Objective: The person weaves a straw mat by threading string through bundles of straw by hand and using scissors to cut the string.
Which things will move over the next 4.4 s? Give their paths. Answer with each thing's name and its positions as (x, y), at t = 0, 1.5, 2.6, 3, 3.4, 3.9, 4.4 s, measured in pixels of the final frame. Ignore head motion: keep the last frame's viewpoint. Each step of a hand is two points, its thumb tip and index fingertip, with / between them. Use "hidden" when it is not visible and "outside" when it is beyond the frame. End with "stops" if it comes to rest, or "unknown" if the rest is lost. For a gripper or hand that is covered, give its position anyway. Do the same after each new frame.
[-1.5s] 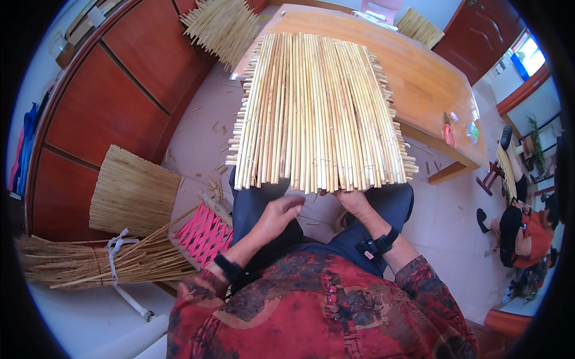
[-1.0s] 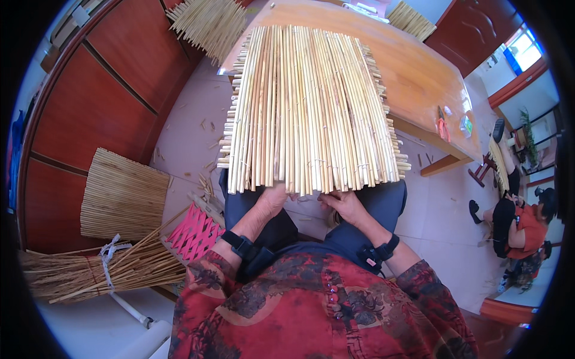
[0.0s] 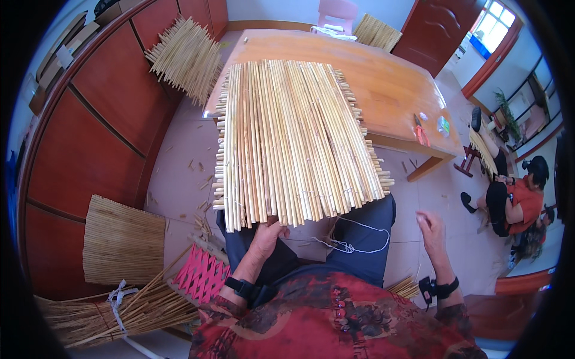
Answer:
white string with needle: (359, 239) (338, 240) (298, 193) (397, 73) (302, 182) (320, 157) (303, 179)
left hand: (285, 220)/(285, 219) (289, 212)/(285, 210) (296, 209)/(290, 208) (296, 210)/(291, 210) (294, 209)/(291, 210) (295, 210)/(293, 214) (295, 209)/(290, 203)
right hand: (416, 220)/(414, 216) (301, 156)/(300, 168) (297, 190)/(300, 191) (433, 3)/(426, 2) (309, 162)/(307, 158) (300, 199)/(303, 195) (301, 147)/(306, 151)

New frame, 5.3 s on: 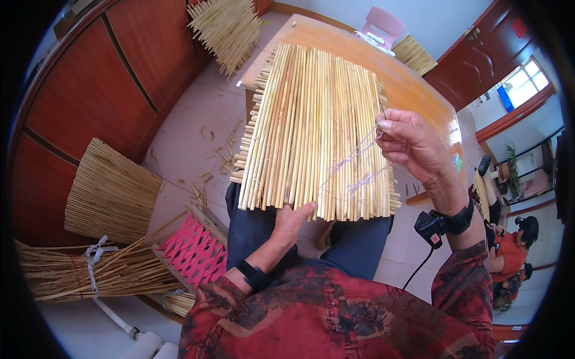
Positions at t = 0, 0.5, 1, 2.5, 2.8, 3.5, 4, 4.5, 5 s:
white string with needle: (355, 166) (349, 162) (352, 165) (393, 136) (432, 137) (396, 178) (469, 191) (485, 178) (439, 171)
left hand: (312, 204)/(307, 191) (311, 205)/(308, 192) (309, 214)/(310, 200) (313, 223)/(312, 226) (325, 223)/(319, 209) (425, 117)/(419, 127) (476, 182)/(466, 178) (473, 118)/(467, 125) (408, 39)/(407, 46)
right hand: (383, 125)/(385, 129) (373, 119)/(366, 124) (372, 110)/(372, 117) (443, 69)/(435, 65) (519, 62)/(511, 52) (443, 285)/(445, 282) (482, 198)/(472, 176) (491, 227)/(484, 230) (446, 262)/(442, 264)

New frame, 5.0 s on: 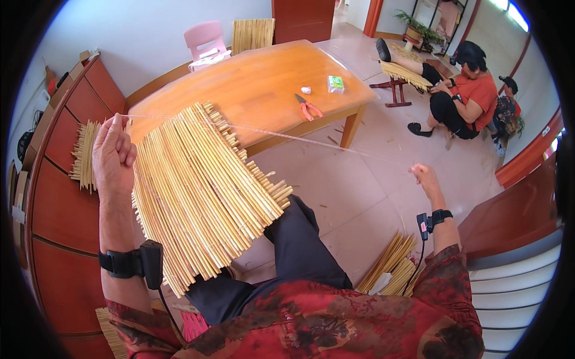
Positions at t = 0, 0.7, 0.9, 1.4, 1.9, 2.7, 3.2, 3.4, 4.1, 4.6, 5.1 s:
white string with needle: (283, 136) (226, 176) (233, 160) (260, 167) (311, 186) (188, 204) (181, 214) (178, 211) (198, 199) (185, 206) (182, 207)
left hand: (117, 117)/(126, 117) (201, 171)/(206, 175) (143, 164)/(151, 163) (87, 178)/(93, 175) (138, 173)/(136, 166) (161, 204)/(171, 204) (167, 221)/(174, 213) (174, 277)/(180, 270) (230, 259)/(230, 250) (232, 257)/(235, 255) (233, 258)/(233, 254)
right hand: (412, 173)/(411, 178) (254, 179)/(246, 181) (315, 159)/(311, 166) (412, 171)/(410, 175) (398, 148)/(397, 147) (222, 156)/(222, 158) (183, 130)/(174, 140) (177, 166)/(178, 168) (222, 243)/(217, 240) (199, 246)/(205, 247) (195, 248)/(202, 252)

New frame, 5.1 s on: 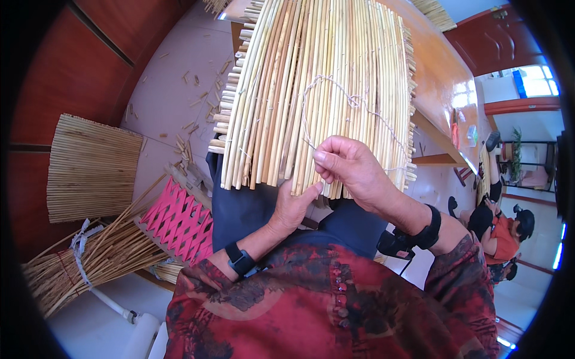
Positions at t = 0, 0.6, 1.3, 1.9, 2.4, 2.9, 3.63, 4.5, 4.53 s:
left hand: (318, 188)/(318, 182) (319, 188)/(318, 177) (318, 190)/(318, 180) (321, 192)/(320, 181) (321, 189)/(325, 184) (318, 187)/(321, 183) (321, 189)/(323, 180) (328, 187)/(329, 185) (329, 187)/(331, 186)
right hand: (320, 158)/(318, 166) (347, 167)/(345, 163) (339, 175)/(333, 170) (335, 172)/(332, 169) (336, 172)/(334, 169) (334, 171)/(332, 169) (336, 172)/(334, 169) (330, 183)/(329, 177) (330, 184)/(328, 177)

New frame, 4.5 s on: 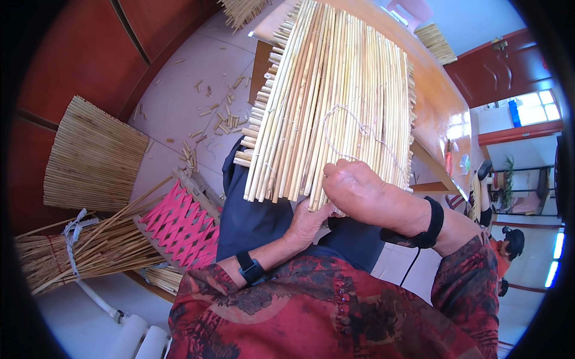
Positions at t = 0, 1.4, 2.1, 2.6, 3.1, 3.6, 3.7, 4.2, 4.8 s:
straw mat with uneven edges: (334, 108) (332, 108) (332, 108) (332, 104) (333, 100) (335, 101) (335, 100) (340, 104) (445, 99)
left hand: (334, 203)/(335, 202) (337, 206)/(340, 205) (338, 207)/(339, 203) (338, 202)/(340, 203) (334, 206)/(334, 201) (333, 204)/(333, 197) (335, 204)/(333, 195) (327, 194)/(329, 194) (363, 179)/(369, 142)
right hand: (341, 198)/(339, 192) (353, 196)/(354, 190) (341, 197)/(343, 192) (345, 194)/(346, 190) (332, 199)/(335, 194) (331, 194)/(323, 156) (328, 194)/(320, 156) (354, 164)/(354, 135) (436, 119)/(412, 94)

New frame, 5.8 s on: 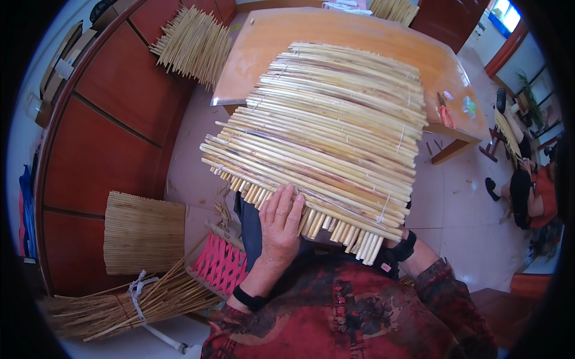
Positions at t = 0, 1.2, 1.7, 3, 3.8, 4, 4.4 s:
straw mat with uneven edges: (325, 136) (335, 125) (328, 128) (318, 132) (318, 132) (318, 132) (315, 137)
orange-handled pliers: (445, 111) (444, 111) (444, 118) (337, 229) (338, 221) (339, 214) (340, 210)
left hand: (298, 213)/(300, 196) (281, 238)/(291, 220) (286, 234)/(301, 213) (341, 238)/(347, 242) (337, 233)/(346, 230) (309, 230)/(315, 222) (299, 186)/(291, 164)
right hand: (384, 218)/(372, 213) (444, 126)/(445, 122) (452, 125)/(450, 126) (358, 231)/(359, 224) (342, 234)/(347, 214) (348, 217)/(352, 209) (347, 216)/(350, 206)

